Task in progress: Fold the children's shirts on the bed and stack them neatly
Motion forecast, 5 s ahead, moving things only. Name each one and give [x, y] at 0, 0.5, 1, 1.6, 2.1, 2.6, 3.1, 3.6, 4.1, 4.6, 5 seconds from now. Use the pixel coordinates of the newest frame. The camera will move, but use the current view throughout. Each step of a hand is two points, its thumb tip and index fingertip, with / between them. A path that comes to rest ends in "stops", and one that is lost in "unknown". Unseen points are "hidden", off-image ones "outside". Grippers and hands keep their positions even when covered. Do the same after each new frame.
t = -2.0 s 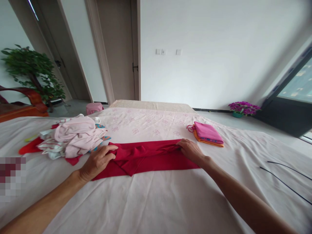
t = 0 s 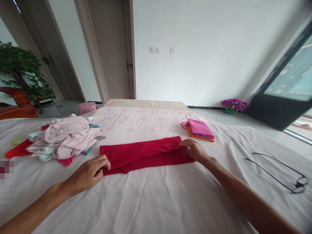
red children's T-shirt: [145, 155] [144, 156] [143, 155] [145, 154] [147, 155] [145, 155] [142, 156] [143, 150] [149, 148] stops
left hand: [98, 170]/[107, 171] [94, 170]/[104, 168] [133, 153]/[132, 145] [136, 162]/[140, 157] [144, 161]/[147, 160] [131, 158]/[129, 146] [109, 151]/[101, 149] [110, 139]/[106, 136] [127, 152]/[128, 147] [131, 153]/[131, 152] [132, 157]/[133, 153]
right hand: [185, 147]/[178, 146] [195, 153]/[186, 155] [154, 153]/[155, 142] [183, 157]/[176, 153] [189, 155]/[179, 154] [167, 153]/[165, 144] [180, 145]/[186, 146] [182, 140]/[182, 140] [184, 142]/[186, 139] stops

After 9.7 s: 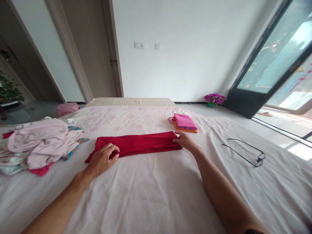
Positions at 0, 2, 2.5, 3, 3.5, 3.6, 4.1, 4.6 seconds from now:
red children's T-shirt: [138, 144] [125, 144] [116, 146] [122, 145] [123, 145] [123, 145] [136, 144] [117, 141]
left hand: [117, 154]/[118, 153] [128, 152]/[133, 146] [113, 138]/[114, 133] [116, 147]/[121, 140] [118, 146]/[121, 138] [118, 146]/[121, 138] [135, 149]/[136, 143] [106, 132]/[121, 133]
right hand: [174, 139]/[175, 132] [151, 128]/[154, 127] [116, 136]/[119, 137] [127, 147]/[127, 138] [138, 140]/[143, 135] [136, 142]/[139, 140] [153, 136]/[153, 134] [124, 126]/[126, 120]

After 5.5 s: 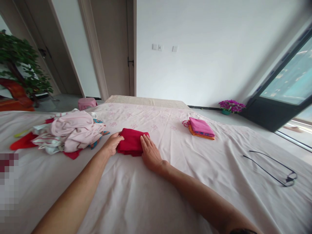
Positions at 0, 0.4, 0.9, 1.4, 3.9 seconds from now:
red children's T-shirt: [132, 142] [133, 143] [134, 144] [137, 142] [136, 127]
left hand: [128, 137]/[128, 132] [123, 135]/[126, 126] [131, 140]/[128, 133] [133, 150]/[138, 150] [123, 121]/[129, 115]
right hand: [146, 152]/[141, 137] [143, 148]/[139, 138] [137, 143]/[138, 135] [147, 144]/[146, 138] [150, 136]/[145, 134]

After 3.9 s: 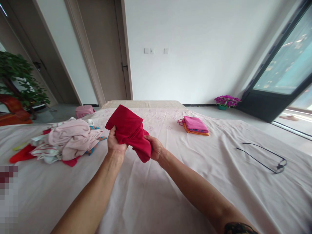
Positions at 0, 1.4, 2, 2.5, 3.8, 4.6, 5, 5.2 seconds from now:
red children's T-shirt: [130, 130] [135, 150] [136, 151] [137, 141] [138, 97] [142, 144] stops
left hand: [117, 125]/[122, 119] [110, 147]/[112, 142] [104, 166]/[111, 160] [102, 119]/[99, 114] unknown
right hand: [144, 137]/[139, 135] [174, 133]/[174, 134] [171, 148]/[166, 148] [170, 120]/[168, 119] [178, 83]/[175, 80] [193, 152]/[183, 154] [161, 143]/[157, 135] [164, 145]/[161, 136]

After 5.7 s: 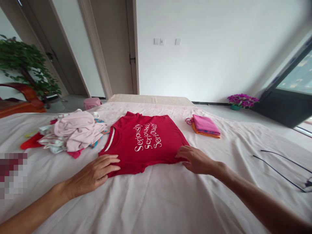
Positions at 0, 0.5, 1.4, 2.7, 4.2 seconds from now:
red children's T-shirt: [145, 142] [143, 134] [144, 138] stops
left hand: [105, 172]/[120, 170] [117, 130]/[119, 131] [109, 151]/[112, 143] [131, 147]/[131, 138] [124, 152]/[121, 142]
right hand: [186, 162]/[176, 160] [174, 132]/[172, 131] [184, 139]/[184, 134] [145, 147]/[143, 137] [171, 139]/[170, 132]

